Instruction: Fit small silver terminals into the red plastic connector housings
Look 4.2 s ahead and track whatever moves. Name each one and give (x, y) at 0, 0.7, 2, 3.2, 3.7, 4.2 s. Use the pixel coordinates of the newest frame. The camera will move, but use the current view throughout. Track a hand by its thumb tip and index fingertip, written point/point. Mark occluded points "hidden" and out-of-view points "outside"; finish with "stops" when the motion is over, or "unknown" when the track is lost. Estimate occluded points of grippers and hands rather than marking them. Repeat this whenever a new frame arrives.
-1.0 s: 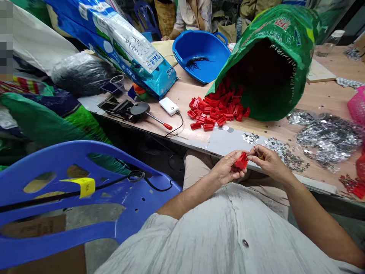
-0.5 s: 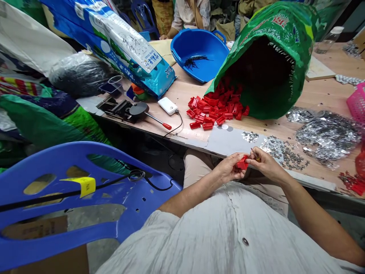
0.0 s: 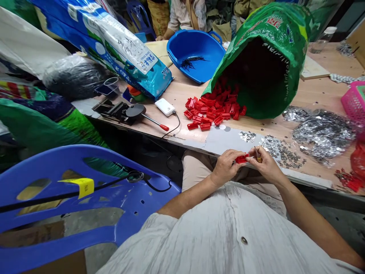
red plastic connector housing: (241, 159) (241, 163) (232, 153) (223, 147) (221, 146) (221, 162)
small yellow-handled pick tool: (257, 157) (255, 158) (257, 137) hidden hidden hidden
left hand: (246, 164)/(247, 156) (244, 170)/(242, 161) (234, 155)/(231, 144) (226, 146)/(222, 138) (223, 147)/(220, 139) (221, 163)/(225, 157)
right hand: (246, 158)/(250, 156) (247, 164)/(244, 160) (252, 138)/(252, 138) (256, 140)/(255, 140) (255, 139)/(254, 139) (242, 177)/(240, 176)

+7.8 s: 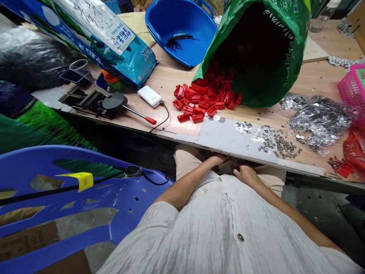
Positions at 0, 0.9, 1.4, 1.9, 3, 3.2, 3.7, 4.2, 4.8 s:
red plastic connector housing: hidden (226, 159) (231, 161) (232, 160) (226, 145) (225, 145) (226, 145) (224, 145) (230, 153)
small yellow-handled pick tool: hidden (246, 158) (248, 159) (248, 159) (236, 151) (236, 151) (234, 151) (240, 149) hidden
left hand: (233, 153)/(231, 152) (231, 165)/(227, 149) (237, 168)/(236, 157) (239, 169)/(237, 157) (230, 151)/(234, 141) (229, 151)/(233, 140) (229, 151)/(232, 142) (231, 151)/(229, 141) (227, 145)/(230, 148)
right hand: (235, 170)/(236, 169) (237, 162)/(238, 164) (238, 161)/(239, 163) (239, 162)/(240, 164) (236, 151)/(233, 148) (236, 151)/(233, 149) (235, 151)/(232, 151) (240, 151)/(236, 147) (239, 156)/(232, 148)

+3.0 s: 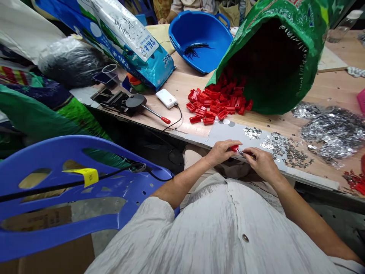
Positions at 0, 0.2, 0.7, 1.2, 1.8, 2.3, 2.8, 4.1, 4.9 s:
red plastic connector housing: (234, 148) (234, 148) (234, 148) (233, 148) (238, 156) (229, 163) hidden hidden hidden
red plastic connector housing: (208, 120) (208, 120) (208, 120) (208, 120) (208, 120) (208, 120) (208, 120) (216, 129) (244, 150)
small yellow-handled pick tool: (244, 155) (244, 154) (242, 155) (249, 153) hidden hidden hidden (269, 146) (263, 153)
small silver terminal: hidden hidden hidden hidden hidden hidden hidden (259, 143) (251, 150)
left hand: (239, 155)/(243, 145) (238, 154)/(242, 144) (238, 154)/(240, 146) (240, 154)/(238, 144) (236, 148)/(239, 151) (229, 157)/(229, 160) (226, 157)/(225, 156) (220, 132)/(217, 126) (246, 155)/(244, 142)
right hand: (245, 155)/(242, 152) (245, 155)/(241, 153) (243, 155)/(240, 155) (248, 155)/(244, 151) (247, 159)/(241, 151) (261, 151)/(257, 148) (267, 144)/(265, 145) (263, 146)/(262, 145) (255, 152)/(253, 152)

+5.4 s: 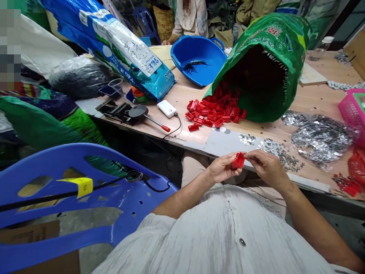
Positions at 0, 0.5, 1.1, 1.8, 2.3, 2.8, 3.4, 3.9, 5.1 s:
red plastic connector housing: (238, 161) (240, 164) (242, 166) (240, 162) (242, 167) (234, 157) (232, 153) (235, 154) (236, 152)
small yellow-handled pick tool: (254, 160) (255, 159) (256, 158) (255, 159) (257, 165) (263, 145) hidden hidden (254, 157)
left hand: (237, 156)/(245, 154) (239, 158)/(246, 159) (242, 160)/(245, 158) (246, 167)/(247, 159) (244, 174)/(244, 165) (237, 161)/(235, 149) (234, 157)/(230, 148) (237, 157)/(233, 149) (238, 155)/(238, 143)
right hand: (251, 158)/(245, 158) (249, 161)/(242, 160) (246, 161)/(251, 161) (245, 161)/(248, 158) (248, 168)/(246, 164) (257, 145)/(255, 144) (254, 142)/(254, 142) (254, 141)/(253, 142) (244, 157)/(243, 158)

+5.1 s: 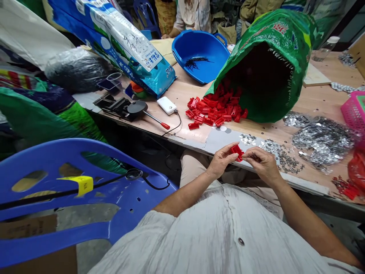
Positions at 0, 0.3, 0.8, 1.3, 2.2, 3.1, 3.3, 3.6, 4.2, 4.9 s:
red plastic connector housing: (237, 152) (238, 154) (234, 154) (235, 153) (233, 153) (238, 162) (237, 162) (238, 161) (237, 164) (234, 168)
small yellow-handled pick tool: (254, 158) (252, 157) (249, 156) (243, 159) (241, 159) hidden hidden hidden hidden hidden
left hand: (238, 155)/(239, 143) (239, 157)/(241, 145) (239, 160)/(240, 149) (238, 159)/(242, 150) (237, 160)/(239, 152) (235, 156)/(238, 158) (235, 156)/(238, 157) (235, 156)/(236, 159) (235, 159)/(235, 160) (232, 162)/(234, 164)
right hand: (244, 157)/(243, 158) (243, 162)/(242, 162) (249, 160)/(242, 152) (244, 160)/(240, 158) (243, 160)/(239, 158) (246, 164)/(239, 158) (245, 166)/(239, 156) (244, 164)/(239, 157) (242, 164)/(238, 159) (239, 169)/(240, 165)

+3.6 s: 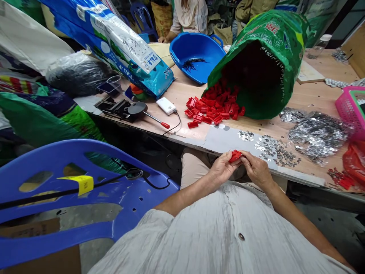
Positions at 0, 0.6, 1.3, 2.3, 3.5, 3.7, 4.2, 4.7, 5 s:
red plastic connector housing: (236, 156) (235, 159) (232, 163) hidden hidden hidden hidden hidden hidden
red plastic connector housing: (193, 124) (193, 124) (193, 124) (193, 124) (215, 140) (221, 144) (229, 150) (236, 156) (237, 159)
left hand: (233, 151)/(234, 154) (233, 154)/(233, 155) (231, 157)/(233, 159) (229, 163)/(226, 162) (217, 140)/(216, 134) (224, 144)/(222, 137) (233, 152)/(233, 139) (237, 152)/(238, 151) (237, 151)/(240, 157)
right hand: (242, 159)/(237, 152) (240, 159)/(237, 154) (237, 164)/(238, 160) (257, 147)/(258, 149) (252, 152)/(249, 151) (250, 153)/(249, 153) (250, 150)/(249, 150) (248, 151)/(246, 151) (248, 155)/(242, 155)

